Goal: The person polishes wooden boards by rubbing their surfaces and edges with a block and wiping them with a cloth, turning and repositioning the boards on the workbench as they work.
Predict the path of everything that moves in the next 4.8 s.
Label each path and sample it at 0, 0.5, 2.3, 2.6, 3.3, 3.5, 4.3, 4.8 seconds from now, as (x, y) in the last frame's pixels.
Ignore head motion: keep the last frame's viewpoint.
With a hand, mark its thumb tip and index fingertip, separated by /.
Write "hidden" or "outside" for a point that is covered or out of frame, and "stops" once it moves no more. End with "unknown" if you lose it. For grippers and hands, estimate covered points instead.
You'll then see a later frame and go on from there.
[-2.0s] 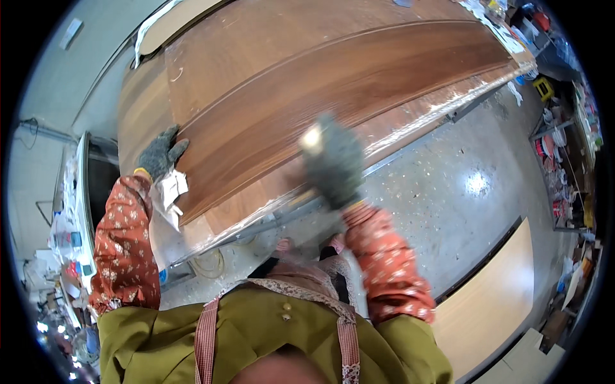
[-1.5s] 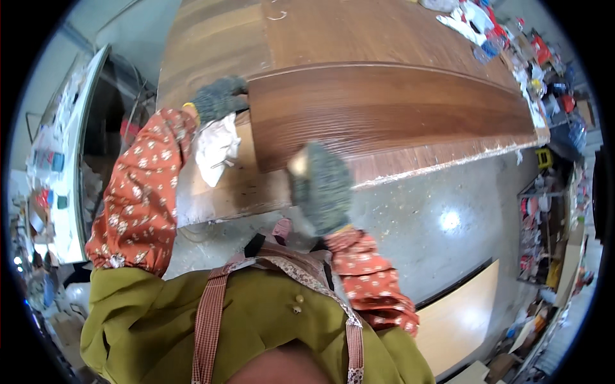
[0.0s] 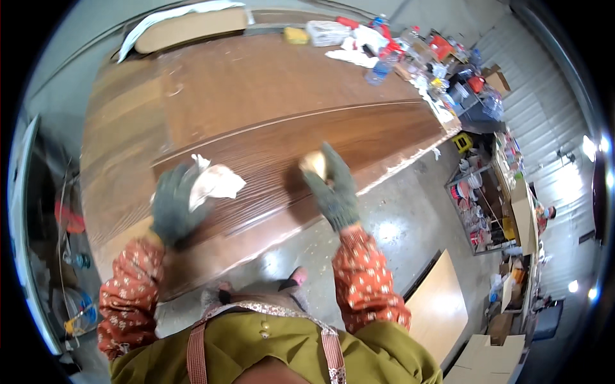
small tan polishing block: (313, 164) (441, 244) (408, 67) stops
white wiping cloth: (213, 182) (252, 133) (421, 109) (423, 100) hidden hidden (376, 39) (374, 38)
plastic bottle with blue label: (381, 69) (381, 69) (381, 69) (375, 65) (330, 64) (329, 55) (353, 67) (373, 59)
left hand: (197, 191)/(187, 163) (248, 145)/(231, 129) (423, 110)/(410, 101) (390, 81)/(366, 57) (372, 69)/(367, 61) (370, 65)/(364, 56) (368, 66)/(359, 65) (285, 126)/(282, 122)
right hand: (308, 175)/(327, 151) (436, 246)/(442, 243) (409, 114)/(402, 95) (410, 100)/(407, 90) (397, 56)/(394, 45) (395, 51)/(394, 40) (366, 41)/(361, 26) (365, 43)/(363, 31)

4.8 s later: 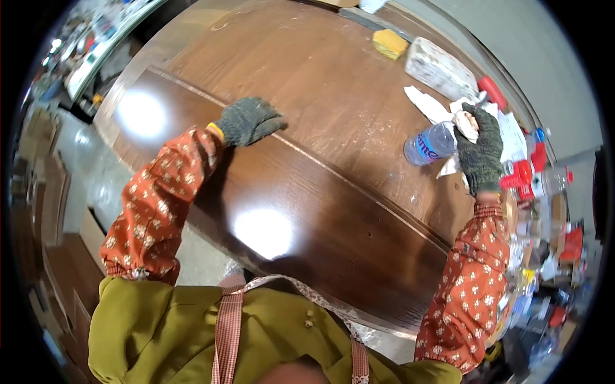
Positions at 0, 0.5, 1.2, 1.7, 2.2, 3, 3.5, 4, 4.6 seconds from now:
long brown wooden board: (279, 197) (279, 197) (279, 197) (279, 197) (279, 197) (239, 154) (207, 147) (218, 139) (193, 182)
white wiping cloth: (466, 123) (407, 179) (427, 221) (477, 257) (313, 125) (228, 84) (217, 96) (252, 92) (173, 101)
left hand: (272, 128)/(281, 124) (267, 125)/(281, 119) (247, 111)/(251, 102) (179, 115)/(176, 104) (190, 109)/(172, 100) (191, 116)/(176, 112) (185, 116)/(171, 114) (183, 113)/(170, 112) (207, 167)/(201, 150)
right hand: (458, 123)/(468, 106) (402, 184)/(426, 162) (425, 229)/(432, 223) (477, 254)/(487, 245) (302, 144)/(298, 119) (232, 102)/(226, 87) (214, 99)/(208, 83) (249, 94)/(246, 85) (171, 118)/(165, 111)

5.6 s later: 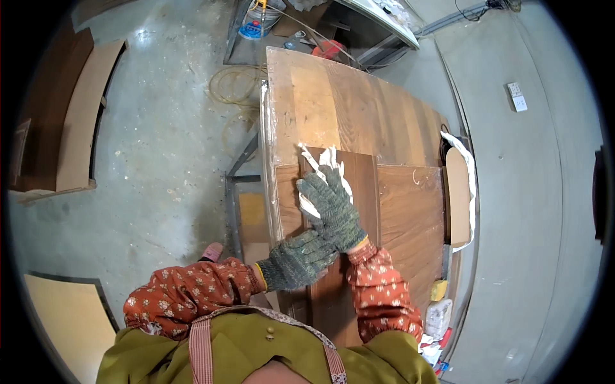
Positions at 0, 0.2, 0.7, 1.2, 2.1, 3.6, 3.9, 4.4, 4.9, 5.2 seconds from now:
white wiping cloth: (322, 173) (310, 141) (340, 228) outside outside outside outside outside outside outside
left hand: (322, 267)/(331, 253) (323, 275)/(332, 262) (273, 290)/(293, 287) (324, 140)/(325, 119) (341, 152)/(357, 137) (368, 342)/(380, 337) (362, 341)/(374, 341) (349, 356)/(368, 353) (330, 379)/(346, 371) (338, 383)/(352, 376)
right hand: (304, 195)/(302, 173) (302, 154)/(303, 132) (300, 262)/(298, 242) outside/(317, 379) (322, 338)/(336, 342) outside outside outside outside outside

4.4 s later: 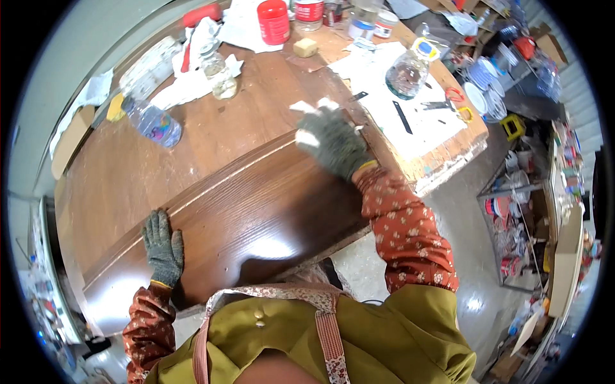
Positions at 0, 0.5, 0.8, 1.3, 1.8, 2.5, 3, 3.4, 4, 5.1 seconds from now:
long brown wooden board: (231, 235) (231, 235) (231, 235) (231, 235) (213, 203) (205, 202) (250, 236) (223, 262) (192, 245) (165, 231)
white wiping cloth: (313, 120) (295, 115) (312, 85) (321, 95) (256, 182) (223, 142) (415, 105) (390, 96) stops
left hand: (177, 235)/(163, 212) (197, 268)/(178, 250) (200, 253)/(182, 239) (149, 238)/(136, 222) (121, 213)/(116, 207) (89, 277)/(78, 272) (129, 335)/(124, 321) (178, 340)/(165, 326) (172, 325)/(180, 320) (223, 334)/(211, 320)
right hand: (306, 140)/(306, 134) (281, 138)/(278, 123) (297, 95)/(299, 84) (289, 112)/(293, 102) (222, 201)/(226, 183) (156, 199)/(181, 180) (427, 99)/(422, 79) (284, 157)/(267, 129) (225, 212)/(213, 198) (191, 288)/(181, 266)

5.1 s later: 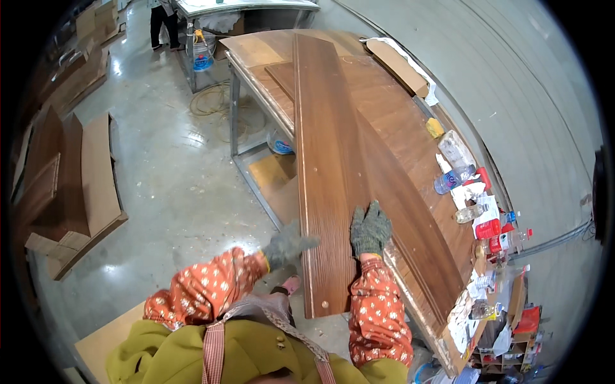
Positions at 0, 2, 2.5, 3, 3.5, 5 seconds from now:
long brown wooden board: (329, 158) (263, 140) (228, 167) (210, 181) (145, 213) (34, 250)
left hand: (315, 239)/(308, 221) (137, 260)/(139, 253) (138, 250)/(136, 249) (142, 258)/(143, 257) (132, 257)/(133, 251) unknown
right hand: (359, 210)/(377, 202) (350, 89)/(356, 88) (225, 131)/(210, 117) (237, 112)/(240, 113) (151, 159)/(161, 154) (46, 178)/(49, 172)

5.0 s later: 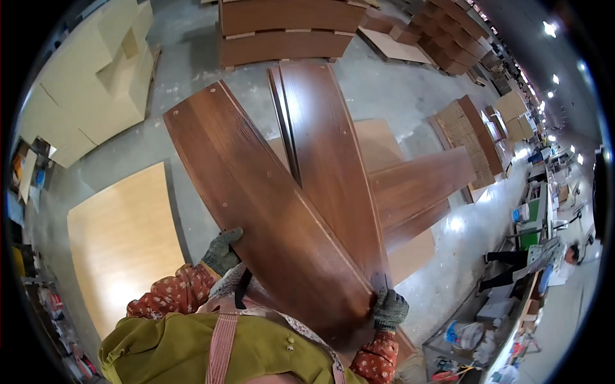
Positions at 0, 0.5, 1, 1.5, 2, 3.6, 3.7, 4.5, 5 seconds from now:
long brown wooden board: (274, 235) (247, 225) (247, 228) (304, 171) (315, 198) hidden hidden hidden hidden
left hand: (238, 230)/(247, 222) (231, 264)/(234, 253) (223, 277)/(220, 266) (280, 194)/(285, 196) (287, 146)/(275, 165) outside outside outside unknown
right hand: (381, 293)/(387, 291) (328, 127)/(328, 110) (350, 82)/(364, 89) (344, 135)/(342, 125) (339, 135)/(347, 143) unknown

